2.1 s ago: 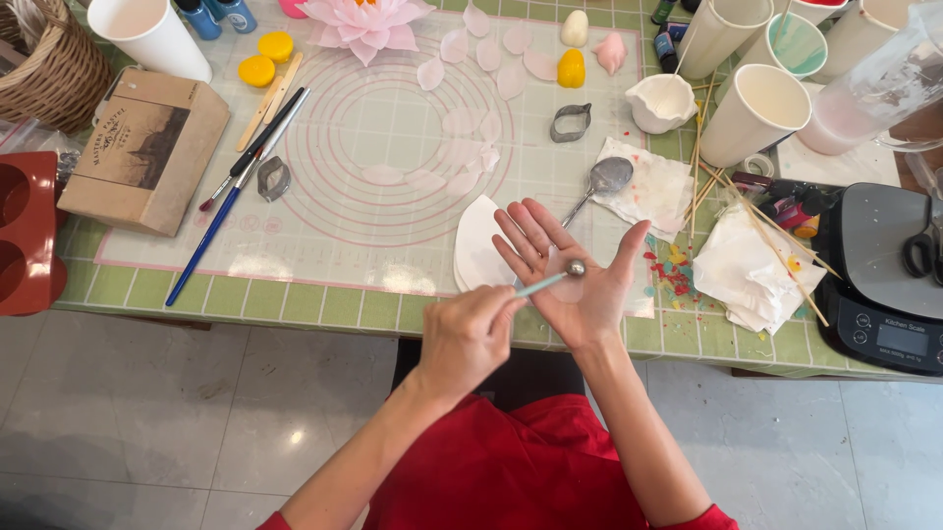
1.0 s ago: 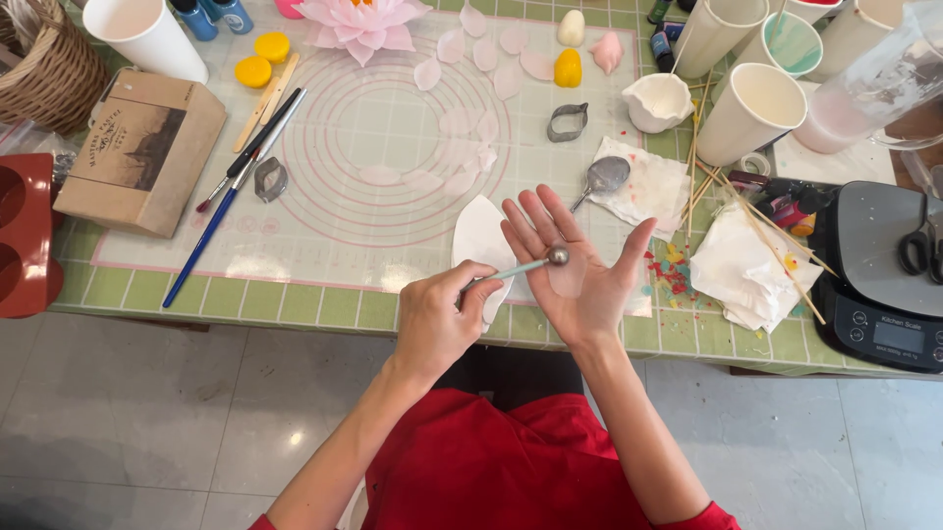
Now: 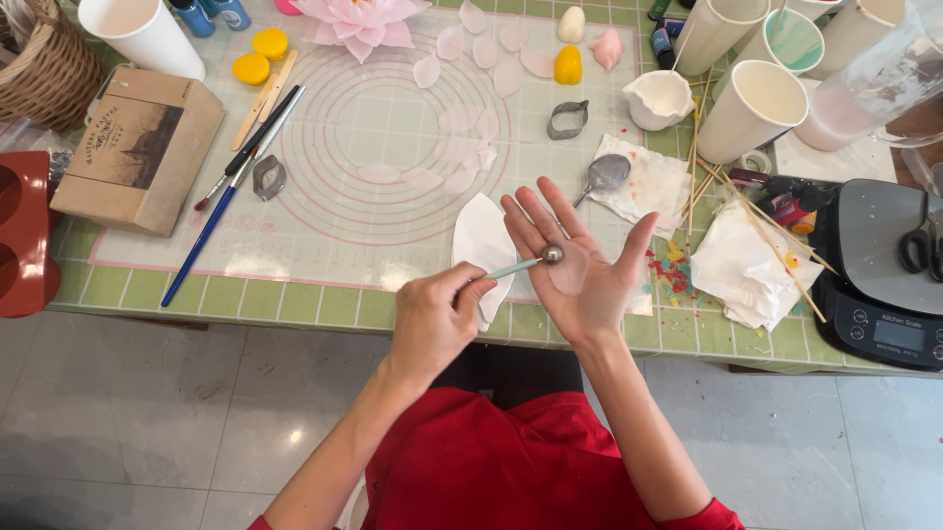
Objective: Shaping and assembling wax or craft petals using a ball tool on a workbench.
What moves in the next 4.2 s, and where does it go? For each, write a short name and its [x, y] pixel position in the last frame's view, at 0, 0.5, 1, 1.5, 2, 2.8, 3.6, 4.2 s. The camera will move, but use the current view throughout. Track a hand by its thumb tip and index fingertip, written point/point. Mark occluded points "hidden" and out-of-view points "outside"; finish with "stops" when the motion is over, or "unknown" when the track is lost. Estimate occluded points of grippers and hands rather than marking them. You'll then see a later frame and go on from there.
teal ball tool with steel ends: [504, 272] [510, 269] [511, 271] [518, 280] [536, 283] [537, 273] [433, 225] [293, 241]
pale pink wax petal: [569, 269] [576, 268] [577, 267] [583, 263] [584, 262] [577, 264] [571, 260] [532, 266]
left hand: [485, 284]/[485, 284] [491, 280]/[490, 279] [495, 283]/[490, 281] [499, 296]/[497, 286] [520, 297]/[515, 286] [528, 285]/[513, 291] [420, 244]/[426, 254] [307, 248]/[282, 230]
right hand: [662, 216]/[538, 181] [669, 213]/[541, 182] [671, 213]/[544, 180] [678, 214]/[553, 177] [680, 210]/[557, 171] [674, 211]/[545, 179] [651, 206]/[538, 180] [609, 200]/[501, 174]

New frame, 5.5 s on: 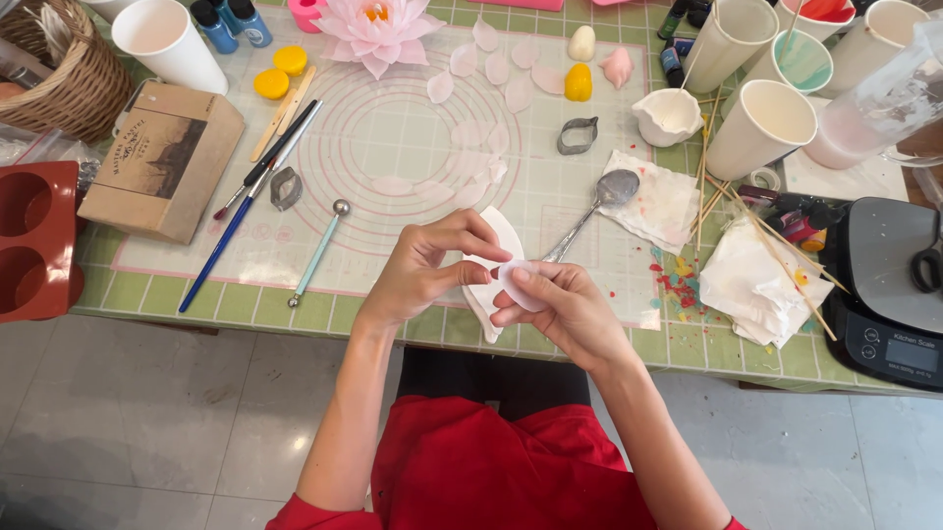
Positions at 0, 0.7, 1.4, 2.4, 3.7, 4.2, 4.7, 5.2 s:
pale pink wax petal: [520, 284] [510, 279] [510, 281] [504, 275] [503, 250] [445, 100] hidden hidden
left hand: [490, 285]/[502, 259] [491, 269]/[499, 257] [490, 263]/[495, 255] [483, 254]/[497, 235] [497, 245]/[493, 239] [438, 85]/[433, 85] [461, 87]/[458, 76] [479, 132]/[489, 128]
right hand: [526, 272]/[501, 277] [516, 269]/[495, 276] [512, 269]/[491, 276] [512, 270]/[490, 267] [518, 257]/[524, 233] [527, 259]/[533, 235] stops

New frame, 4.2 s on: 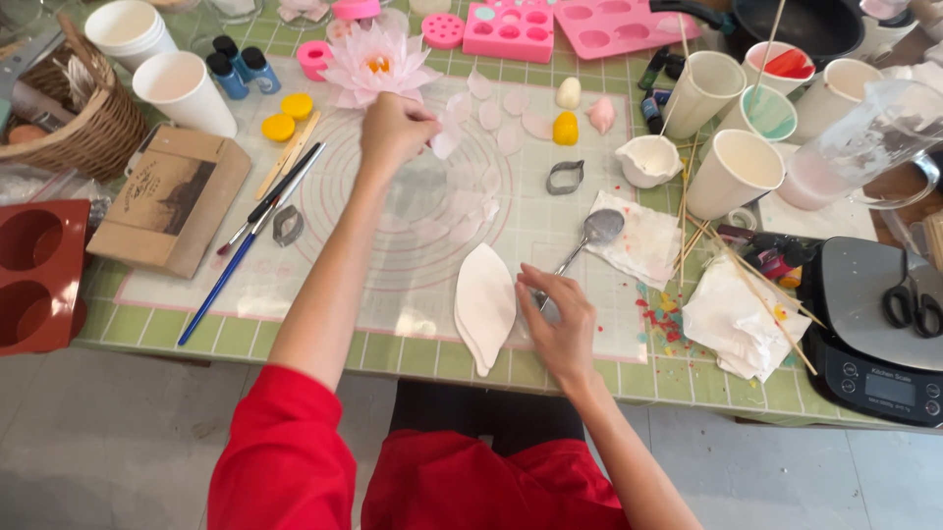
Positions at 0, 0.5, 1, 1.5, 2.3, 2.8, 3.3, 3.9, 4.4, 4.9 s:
pale pink wax petal: [445, 138] hidden hidden hidden [464, 142] stops
pale pink wax petal: [463, 169] hidden hidden hidden [431, 182] [454, 334] [477, 333] stops
left hand: [438, 125]/[434, 124] [460, 126]/[457, 116] [477, 167]/[487, 164] [472, 167]/[488, 163] [427, 158]/[427, 153] [455, 309]/[457, 303] [482, 312]/[482, 308] [472, 308]/[475, 294] [481, 322]/[481, 313] [481, 307]/[483, 301]
right hand: [523, 288]/[529, 264] [525, 286]/[526, 266] [530, 286]/[530, 266] [529, 288]/[528, 268] [495, 377]/[483, 340] [522, 268]/[514, 270] [524, 249]/[516, 255] [517, 276]/[513, 276] [522, 264]/[516, 266] [518, 267]/[514, 269]

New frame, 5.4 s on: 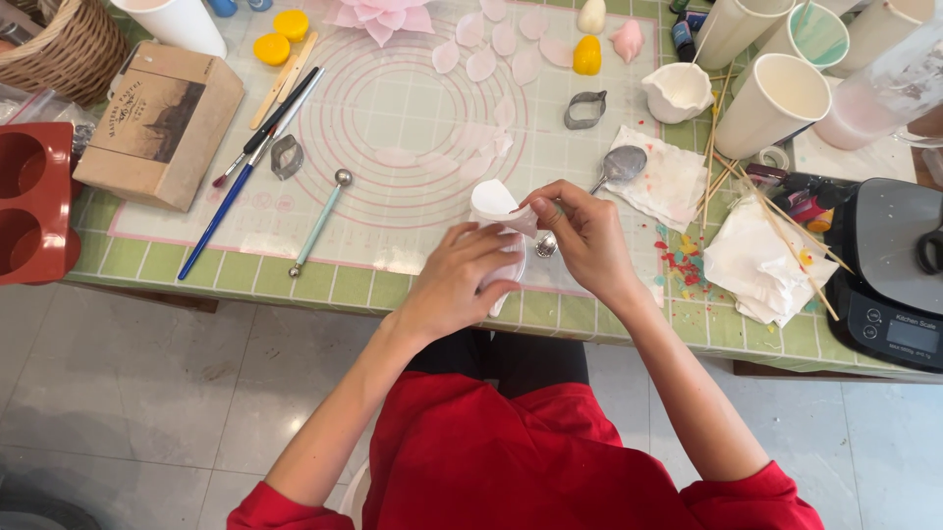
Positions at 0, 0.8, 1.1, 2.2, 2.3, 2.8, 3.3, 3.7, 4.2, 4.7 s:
left hand: [513, 287]/[518, 259] [481, 278]/[486, 257] [454, 279]/[453, 257] [462, 282]/[476, 267] [468, 286]/[478, 267] [491, 316]/[490, 298] [496, 299]/[489, 285] [485, 276]/[490, 275] [517, 290]/[500, 257] [515, 293]/[495, 261]
right hand: [536, 203]/[529, 206] [534, 214]/[526, 217] [520, 253]/[514, 247] [507, 305]/[501, 288] [502, 319]/[500, 287] [523, 315]/[506, 269] [516, 295]/[505, 274] [515, 287]/[507, 267] [529, 278]/[517, 259] [524, 277]/[514, 259]

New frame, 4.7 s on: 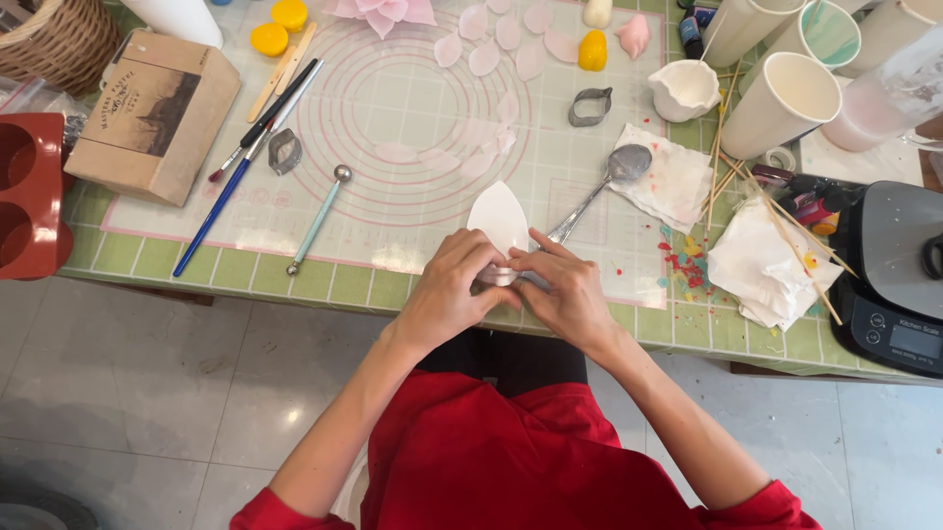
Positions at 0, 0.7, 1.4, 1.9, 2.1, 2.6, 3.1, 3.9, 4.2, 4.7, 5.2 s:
left hand: [520, 301]/[500, 269] [490, 272]/[493, 266] [473, 261]/[477, 263] [491, 279]/[494, 237] [477, 258]/[484, 253] [475, 258]/[485, 248] [484, 256]/[491, 250] [485, 255]/[498, 239] [485, 259]/[503, 223] [490, 254]/[500, 250] [506, 263]/[509, 260]
right hand: [527, 282]/[518, 265] [525, 284]/[518, 259] [526, 286]/[516, 249] [532, 264]/[512, 250] [535, 262]/[514, 247] [533, 256]/[516, 238] [531, 267]/[514, 241] [528, 267]/[512, 230] [530, 254]/[511, 236] [532, 271]/[518, 242] [533, 273]/[520, 248]

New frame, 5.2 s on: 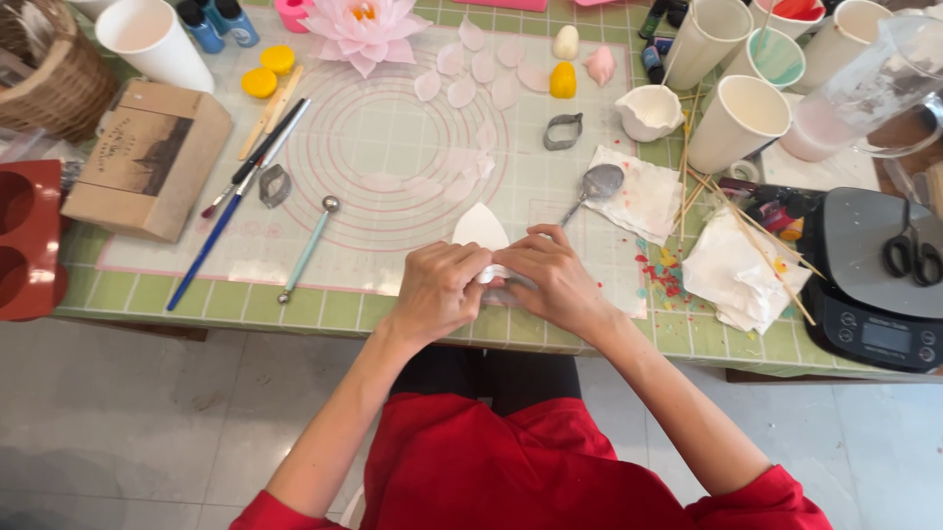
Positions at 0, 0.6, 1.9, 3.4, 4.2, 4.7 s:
pale pink wax petal: hidden hidden [475, 264] [570, 272] [540, 302] [551, 274]
white leaf-shaped silicone veiner mold: [480, 237] [488, 241] [490, 261] stops
left hand: [484, 272]/[486, 269] [496, 284]/[483, 282] [480, 244]/[477, 260] [491, 273]/[493, 268] [535, 292]/[525, 282] [420, 210]/[417, 194]
right hand: [511, 282]/[497, 258] [511, 288]/[500, 275] [493, 264]/[469, 275] [582, 299]/[561, 271] [594, 223]/[491, 233] [615, 212]/[509, 191]

